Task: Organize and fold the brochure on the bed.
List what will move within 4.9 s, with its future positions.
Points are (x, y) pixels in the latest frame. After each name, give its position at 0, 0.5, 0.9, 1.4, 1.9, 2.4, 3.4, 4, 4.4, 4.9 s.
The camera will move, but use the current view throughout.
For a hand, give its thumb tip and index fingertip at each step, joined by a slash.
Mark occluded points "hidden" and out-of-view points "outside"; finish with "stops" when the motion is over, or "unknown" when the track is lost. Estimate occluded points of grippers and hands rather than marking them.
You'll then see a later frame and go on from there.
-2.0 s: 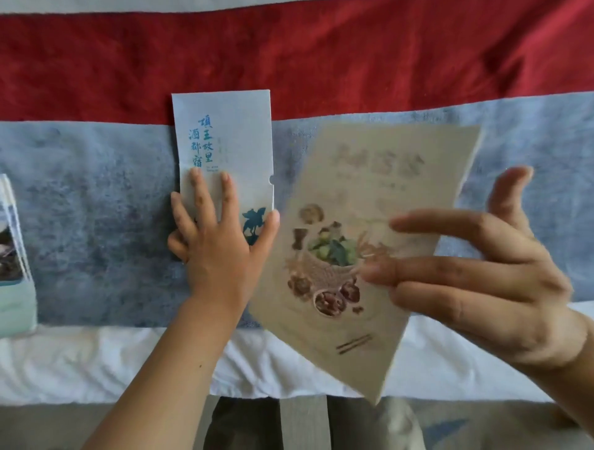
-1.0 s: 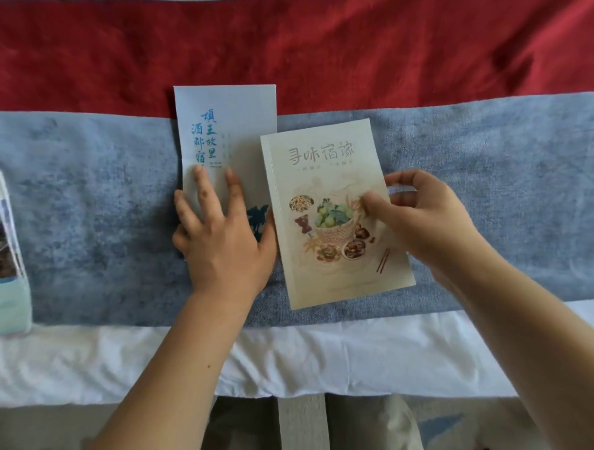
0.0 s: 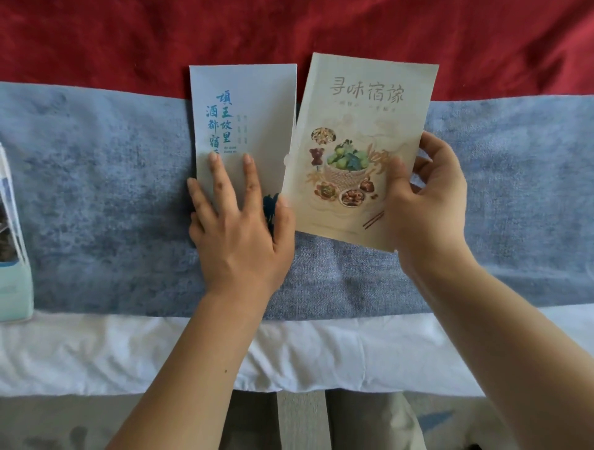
white brochure sleeve with blue calligraphy: (244, 153) (240, 155) (236, 156) (241, 153) (251, 155) (155, 147) outside (0, 223) (4, 224) outside
cream booklet with food illustration: (356, 153) (329, 151) (324, 153) (315, 155) (301, 104) (196, 103) outside (22, 178) (35, 174) outside
left hand: (282, 199)/(246, 160) (293, 213)/(243, 160) (277, 202)/(238, 156) (277, 199)/(246, 151) (255, 193)/(229, 151) (165, 191)/(147, 153) outside (11, 267)/outside (28, 280)/outside outside
right hand: (396, 156)/(411, 133) (339, 196)/(377, 132) (338, 202)/(364, 132) (338, 199)/(328, 132) (285, 180)/(322, 134) (196, 192)/(212, 136) outside (42, 277)/(33, 207) (43, 270)/(30, 201) (9, 256)/(25, 198)

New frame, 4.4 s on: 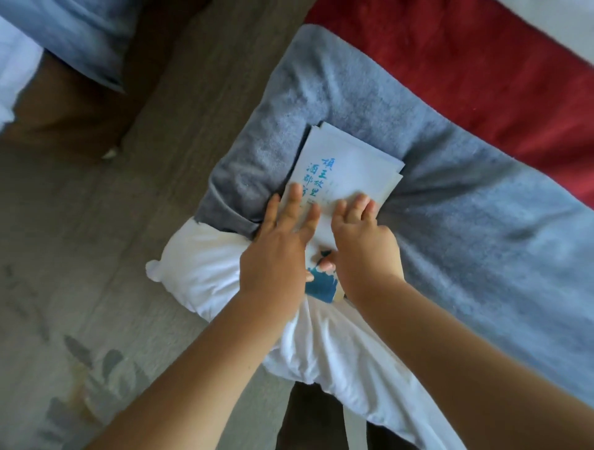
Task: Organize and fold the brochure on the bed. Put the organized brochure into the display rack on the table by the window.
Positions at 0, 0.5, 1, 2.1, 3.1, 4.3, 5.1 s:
white brochure sleeve with blue calligraphy: (329, 209) (343, 231) (452, 277) hidden hidden hidden hidden
cream booklet with food illustration: (392, 186) (405, 201) (543, 235) hidden hidden hidden hidden
left hand: (311, 263)/(319, 198) (315, 228)/(292, 174) (423, 268)/(399, 211) unknown
right hand: (319, 258)/(345, 195) (363, 256)/(404, 215) (506, 283)/(532, 238) unknown

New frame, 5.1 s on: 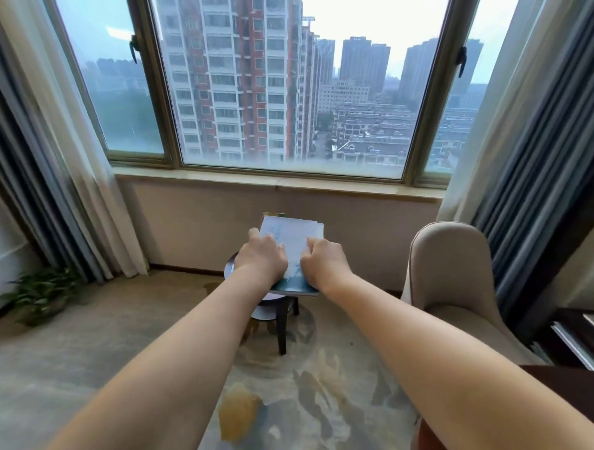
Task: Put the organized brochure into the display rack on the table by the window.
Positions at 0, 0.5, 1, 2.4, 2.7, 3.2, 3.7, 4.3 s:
white brochure sleeve with blue calligraphy: (291, 253) (266, 206) (271, 211) (264, 263) (266, 270) stops
left hand: (278, 241)/(266, 243) (261, 198)/(254, 198) (268, 206)/(262, 201) (253, 275)/(262, 258) (255, 282)/(264, 264) (258, 285)/(266, 267) (260, 282)/(266, 271) (261, 272)/(261, 266)
right hand: (310, 249)/(305, 252) (281, 203)/(280, 204) (282, 209)/(283, 204) (265, 272)/(273, 260) (268, 279)/(274, 267) (271, 281)/(275, 268) (272, 282)/(273, 271) (272, 276)/(274, 270)

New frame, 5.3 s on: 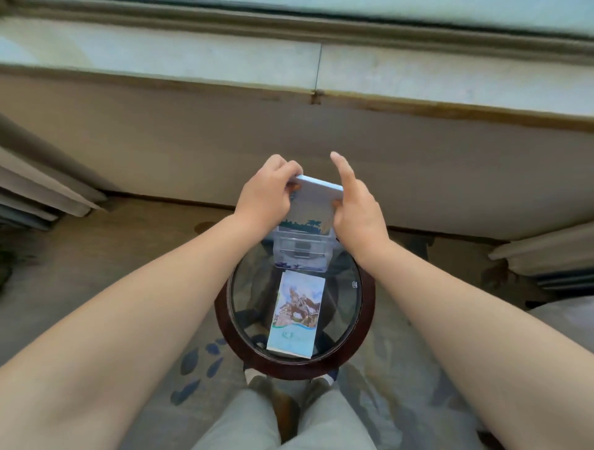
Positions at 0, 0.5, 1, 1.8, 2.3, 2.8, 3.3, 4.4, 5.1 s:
white brochure sleeve with blue calligraphy: (309, 206) (309, 213) (307, 230) (304, 213) stops
stack of brochures with horse statue cover: (297, 314) (297, 314) (297, 314) (297, 314) (299, 309) (299, 316) (302, 305) (307, 249) (310, 223)
left hand: (286, 185)/(297, 181) (286, 201)/(295, 197) (288, 223)/(299, 208) (282, 272)/(288, 234) (288, 317)/(281, 293) (292, 310)/(278, 295) (294, 292)/(292, 267) (286, 236)/(296, 226) (291, 204)/(302, 196)
right hand: (337, 204)/(336, 156) (334, 217)/(323, 191) (329, 235)/(322, 207) (336, 277)/(343, 233) (314, 321)/(321, 301) (311, 319)/(328, 302) (321, 304)/(320, 295) (327, 246)/(321, 240) (330, 212)/(324, 200)

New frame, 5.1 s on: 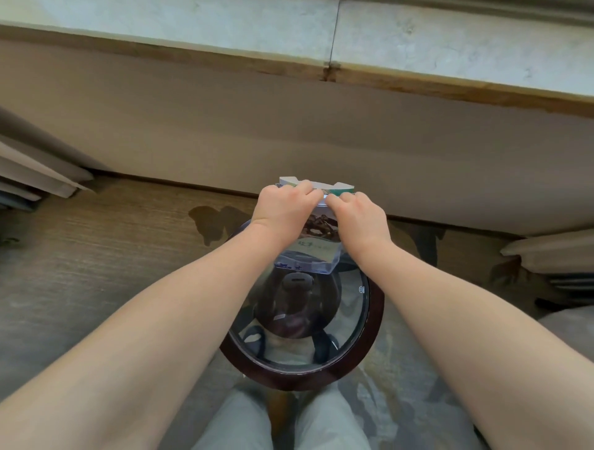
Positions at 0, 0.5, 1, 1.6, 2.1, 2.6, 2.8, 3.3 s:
stack of brochures with horse statue cover: (317, 232) (309, 227) (311, 258) (313, 256) (312, 256) (306, 249) (308, 246) (298, 237)
left hand: (294, 208)/(308, 198) (282, 203)/(297, 193) (287, 250)/(297, 235) (291, 264)/(305, 220) (286, 264)/(290, 215) (285, 260)/(262, 209) (282, 263)/(269, 214) (276, 255)/(263, 207)
right hand: (341, 217)/(334, 202) (335, 213)/(326, 202) (328, 259)/(319, 240) (332, 274)/(332, 226) (337, 270)/(341, 219) (331, 269)/(350, 221) (330, 266)/(347, 218) (325, 260)/(341, 212)

